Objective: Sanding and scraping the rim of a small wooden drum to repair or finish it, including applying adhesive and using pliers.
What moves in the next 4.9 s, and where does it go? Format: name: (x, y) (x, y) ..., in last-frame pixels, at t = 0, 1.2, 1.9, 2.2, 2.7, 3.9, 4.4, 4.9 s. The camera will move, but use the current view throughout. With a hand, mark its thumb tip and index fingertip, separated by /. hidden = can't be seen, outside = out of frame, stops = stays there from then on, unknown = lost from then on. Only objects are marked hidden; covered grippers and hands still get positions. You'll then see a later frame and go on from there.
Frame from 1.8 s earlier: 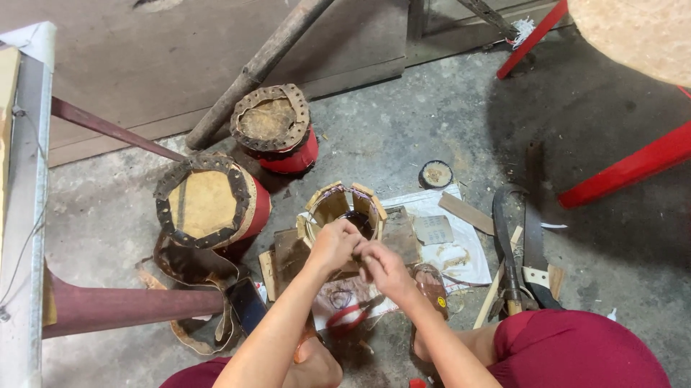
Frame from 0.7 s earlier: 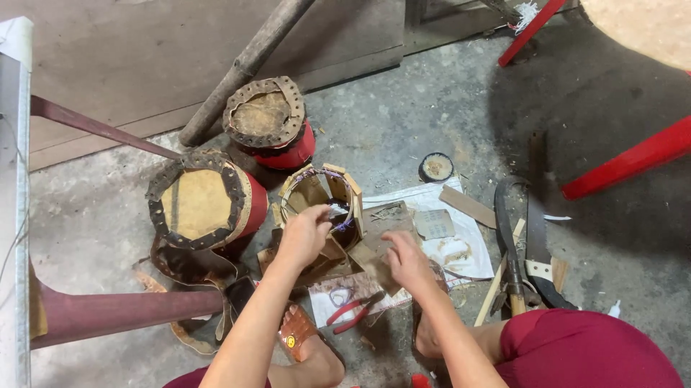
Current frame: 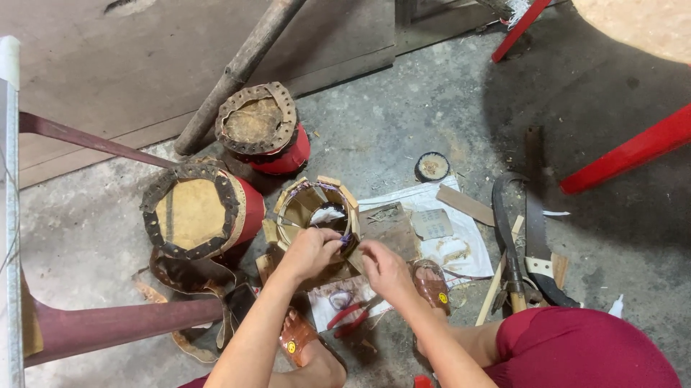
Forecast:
left hand: (336, 245)/(345, 243) (338, 250)/(345, 242) (346, 255)/(346, 255) (344, 253)/(337, 255) (343, 252)/(339, 260) (347, 245)/(338, 208) (344, 256)/(339, 211) (355, 260)/(355, 250)
right hand: (363, 257)/(359, 244) (369, 242)/(363, 254) (370, 245)/(363, 256) (392, 237)/(378, 227) (365, 265)/(357, 265) (374, 249)/(364, 240) (361, 245)/(363, 250) (362, 259)/(367, 263)

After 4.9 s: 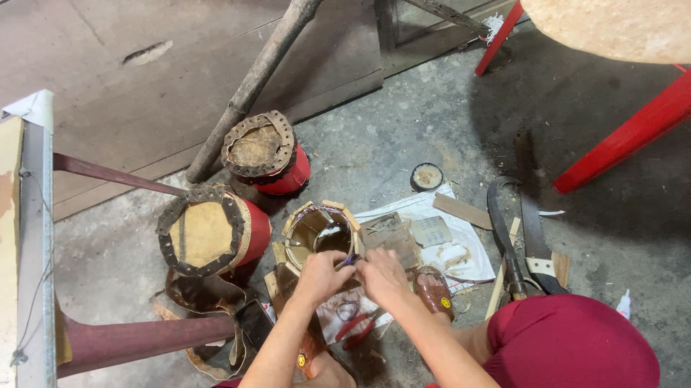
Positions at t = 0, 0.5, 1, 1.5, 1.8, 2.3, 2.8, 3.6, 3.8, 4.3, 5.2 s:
left hand: (351, 272)/(351, 263) (338, 263)/(336, 263) (347, 257)/(344, 262) (352, 262)/(340, 254) (344, 261)/(345, 258) (343, 255)/(346, 250) (342, 257)/(344, 252) (343, 263)/(350, 261) (342, 260)/(348, 259) (342, 264)/(344, 258) (345, 259)/(348, 262)
right hand: (359, 271)/(365, 276) (360, 271)/(357, 264) (332, 245)/(329, 251) (347, 241)/(354, 247) (348, 247)/(354, 251) (349, 255)/(353, 256) (353, 264)/(350, 253) (353, 252)/(347, 248) (351, 256)/(345, 245) (344, 262)/(347, 262) (346, 250)/(345, 253)

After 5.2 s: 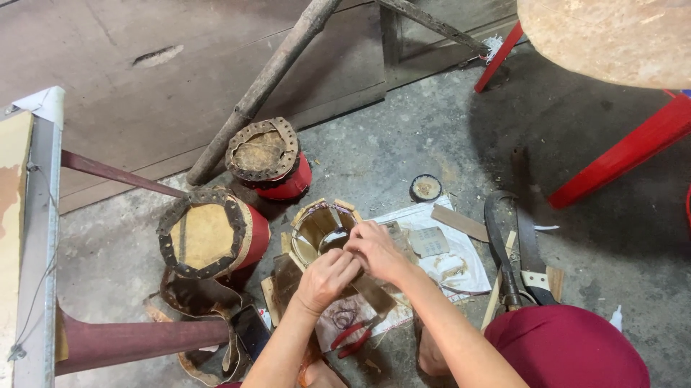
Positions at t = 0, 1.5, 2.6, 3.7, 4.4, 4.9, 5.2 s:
left hand: (356, 257)/(358, 260) (346, 254)/(349, 253) (348, 257)/(353, 255) (347, 254)/(351, 248) (345, 248)/(348, 250) (331, 247)/(326, 252) (327, 253)/(322, 254)

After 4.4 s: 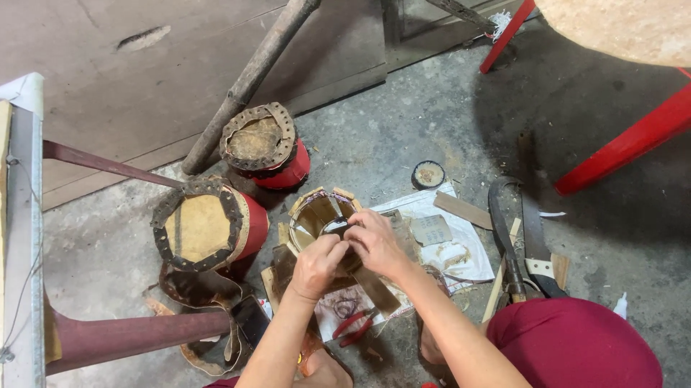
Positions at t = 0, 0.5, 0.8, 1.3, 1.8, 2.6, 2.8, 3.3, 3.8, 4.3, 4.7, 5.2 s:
left hand: (343, 241)/(347, 244) (330, 240)/(324, 244) (325, 245)/(320, 247) (337, 238)/(341, 246) (315, 238)/(338, 230) (347, 258)/(354, 259) (344, 253)/(349, 252) (336, 257)/(342, 260) (338, 253)/(336, 258) (339, 251)/(343, 257) (330, 248)/(328, 254) (331, 235)/(329, 244)
right hand: (346, 240)/(348, 241) (359, 240)/(359, 243) (361, 247)/(361, 252) (355, 240)/(352, 251) (356, 241)/(352, 249) (350, 245)/(350, 250) (351, 241)/(344, 238) (353, 249)/(327, 230) (352, 243)/(348, 250) (351, 247)/(351, 246) (358, 241)/(357, 243) (348, 252)/(346, 251)

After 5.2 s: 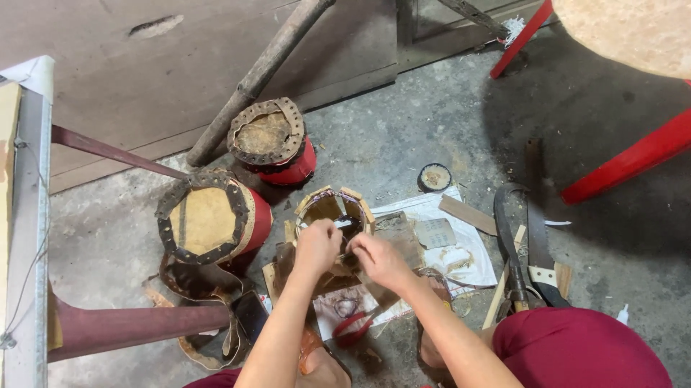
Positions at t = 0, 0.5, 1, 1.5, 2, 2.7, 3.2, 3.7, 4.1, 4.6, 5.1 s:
flat wooden stave: (380, 293) (380, 293) (376, 279) (368, 266) (367, 275) (374, 274) (377, 274) (387, 274) (387, 268) (404, 282) (405, 276)
red-handled pliers: (356, 325) (356, 325) (356, 325) (356, 325) (356, 325) hidden hidden (343, 313) (375, 302) (431, 283) (407, 317)
left hand: (337, 232)/(335, 241) (346, 228)/(346, 231) (349, 266)/(346, 240) (357, 269)/(368, 254) (371, 271)/(370, 267) (350, 282)/(368, 284) (366, 265)/(374, 270) (374, 265)/(380, 270) (373, 265)/(380, 271) (392, 274)/(399, 269) (405, 266)/(410, 264)
right hand: (354, 250)/(353, 250) (355, 247)/(354, 249) (399, 295)/(386, 276) (372, 269)/(369, 261) (372, 277)/(365, 266) (391, 277)/(376, 267) (405, 316)/(408, 315) (378, 327)/(386, 323) (383, 324)/(391, 314) (450, 281)/(447, 259) (445, 301)/(435, 298)

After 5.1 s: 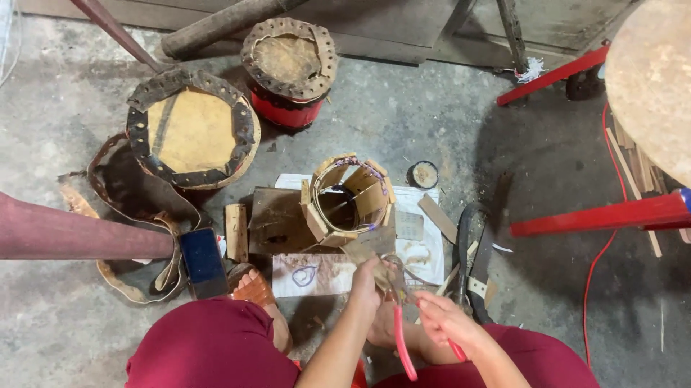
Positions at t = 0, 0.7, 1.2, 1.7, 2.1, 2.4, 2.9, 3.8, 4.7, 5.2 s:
red-handled pliers: (410, 318) (405, 322) (410, 328) (407, 319) (420, 306) (418, 282) (416, 293) (423, 313) (426, 316) (426, 320)
left hand: (376, 258)/(381, 257) (374, 265)/(376, 262) (381, 266)/(381, 261) (393, 265)/(390, 255) (390, 260)/(392, 270) (386, 258)/(397, 262) (393, 265)/(392, 257) (385, 257)/(393, 258) (382, 256)/(391, 257) (388, 258)/(392, 259)
right hand: (423, 304)/(409, 299) (398, 344)/(419, 300) (408, 334)/(422, 302) (399, 336)/(421, 298) (429, 316)/(427, 314) (426, 301)/(429, 293) (428, 320)/(425, 310) (423, 350)/(435, 338) (439, 327)/(424, 308) (454, 340)/(430, 309)

